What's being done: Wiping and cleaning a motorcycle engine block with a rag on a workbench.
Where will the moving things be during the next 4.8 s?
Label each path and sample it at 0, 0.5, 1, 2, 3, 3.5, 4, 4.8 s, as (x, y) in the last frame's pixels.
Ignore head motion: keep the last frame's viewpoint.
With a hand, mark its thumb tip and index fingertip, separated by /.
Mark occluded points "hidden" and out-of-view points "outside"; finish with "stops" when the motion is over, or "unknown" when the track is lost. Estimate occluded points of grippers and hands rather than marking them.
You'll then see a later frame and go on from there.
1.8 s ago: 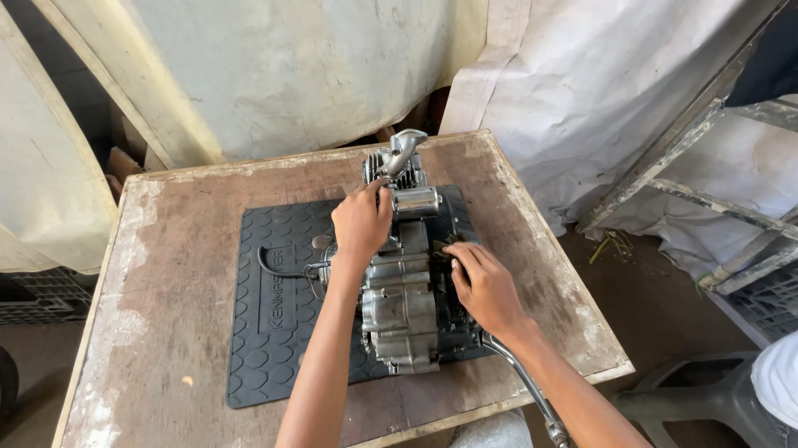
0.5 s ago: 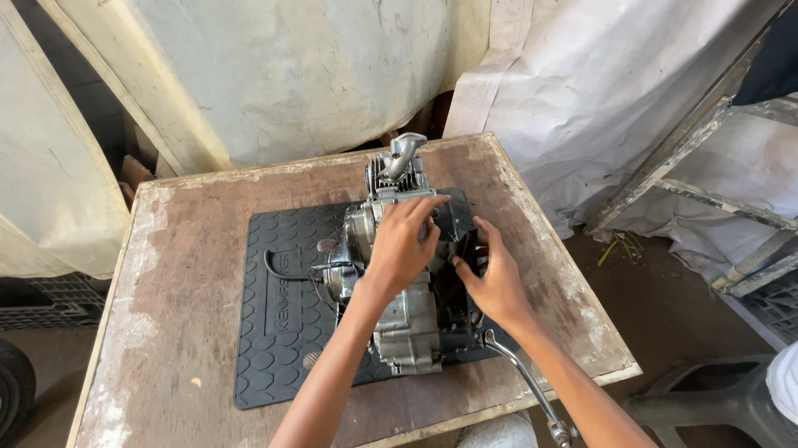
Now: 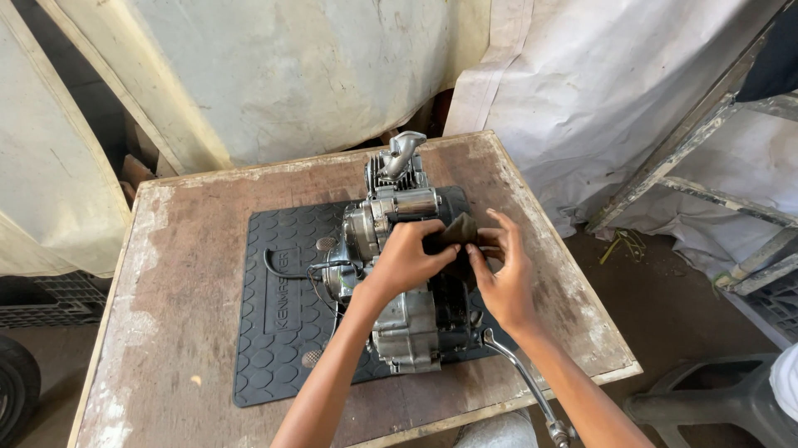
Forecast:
dark olive rag: (454, 233) (413, 256) (419, 266) (441, 240) (421, 249) (408, 268) stops
left hand: (455, 252)/(446, 245) (415, 273)/(419, 261) (418, 292)/(415, 264) (445, 260)/(449, 238) (439, 269)/(437, 245) (431, 294)/(421, 251) (406, 285)/(402, 273) (402, 300)/(408, 273)
right hand: (473, 246)/(492, 210) (464, 264)/(449, 241) (457, 271)/(443, 250) (476, 273)/(478, 244) (454, 241)/(445, 222) (455, 265)/(446, 237) (452, 262)/(446, 233) (460, 260)/(446, 237)

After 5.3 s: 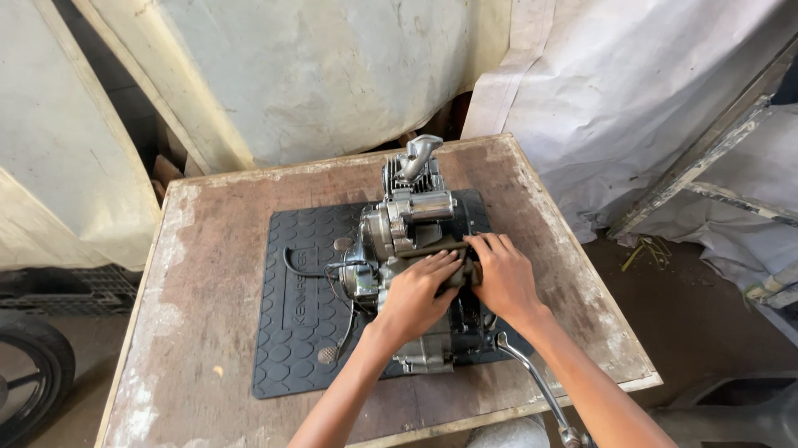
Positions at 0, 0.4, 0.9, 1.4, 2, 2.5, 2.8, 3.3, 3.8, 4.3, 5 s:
dark olive rag: (443, 256) (432, 258) (419, 267) (437, 256) (432, 263) (424, 266) (396, 272) (444, 259) (405, 271) (444, 271) (444, 274)
left hand: (453, 290)/(460, 261) (445, 284)/(438, 250) (420, 297)/(420, 264) (443, 271)/(447, 250) (442, 280)/(444, 258) (428, 284)/(427, 271) (389, 285)/(401, 277) (456, 273)/(460, 261) (391, 289)/(401, 280) (446, 294)/(458, 274) (434, 296)/(454, 269)
right hand: (479, 273)/(467, 242) (484, 267)/(468, 241) (480, 262)/(467, 240) (488, 255)/(475, 238) (485, 260)/(476, 238) (487, 257)/(481, 229) stops

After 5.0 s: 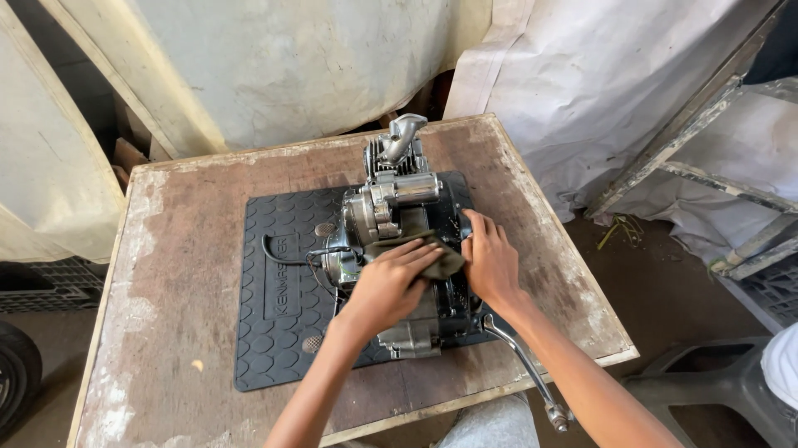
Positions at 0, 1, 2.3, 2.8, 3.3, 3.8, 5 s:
dark olive rag: (430, 258) (430, 238) (398, 254) (407, 256) (377, 267) (341, 234) (335, 191)
left hand: (421, 280)/(441, 251) (445, 263)/(450, 232) (404, 281)/(409, 257) (433, 278)/(435, 252) (376, 295)/(383, 255) (331, 236)/(339, 230) (322, 205)/(351, 233)

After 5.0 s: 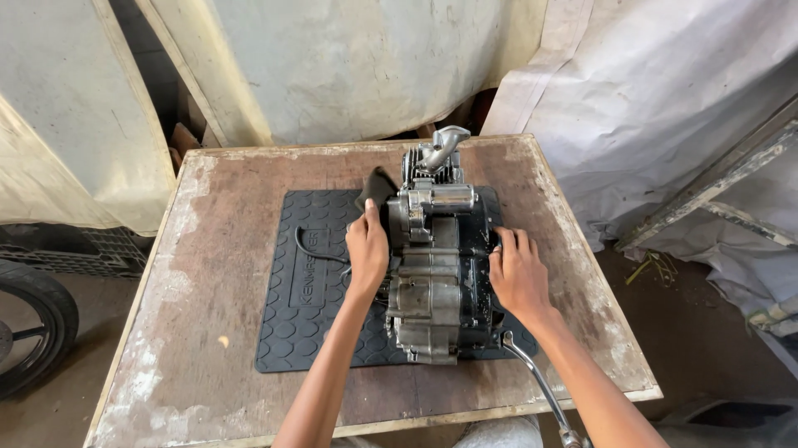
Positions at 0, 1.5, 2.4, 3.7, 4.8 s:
dark olive rag: (377, 193) (392, 243) (410, 222) (422, 224) (421, 225)
left hand: (363, 206)/(387, 235) (396, 256)/(392, 272) (419, 254)/(416, 226) (406, 216)/(415, 198) (401, 223)/(413, 202)

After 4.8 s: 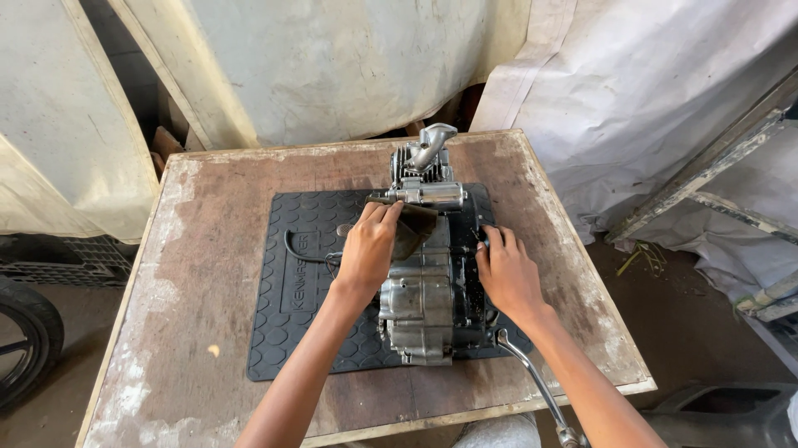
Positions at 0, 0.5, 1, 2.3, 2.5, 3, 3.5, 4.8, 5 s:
dark olive rag: (409, 224) (408, 219) (411, 205) (453, 189) (449, 187) (436, 194) (430, 182) (421, 191) (432, 184)
left hand: (389, 223)/(401, 202) (390, 213)/(398, 196) (414, 180)/(415, 165) (459, 199)/(439, 179) (470, 193)/(439, 182) (432, 213)/(431, 188) (432, 189)/(431, 166) (425, 199)/(420, 195) (437, 194)/(423, 175)

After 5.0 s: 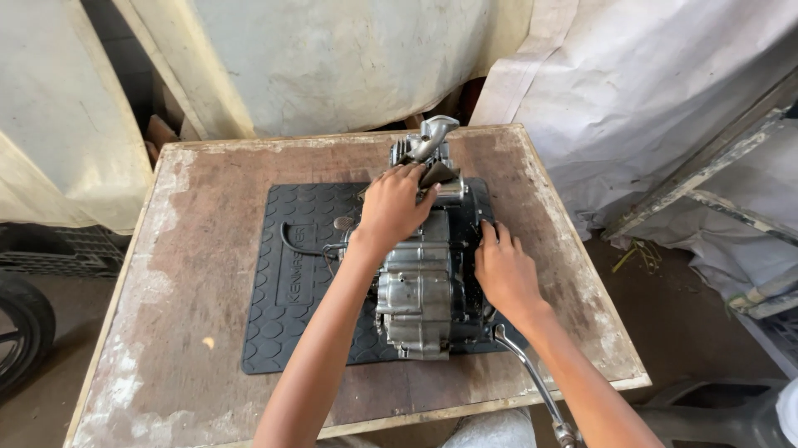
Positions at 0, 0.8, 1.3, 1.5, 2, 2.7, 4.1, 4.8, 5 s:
dark olive rag: (430, 175) (417, 174) (418, 163) (411, 184) (397, 235) (384, 206) (361, 181) (380, 173) (375, 173)
left hand: (435, 187)/(421, 167) (412, 183)/(403, 185) (416, 173)/(410, 175) (410, 198)/(409, 181) (399, 261)/(399, 250) (378, 230)/(378, 196) (373, 184)/(359, 196) (373, 167)/(378, 173) (377, 180)/(380, 188)

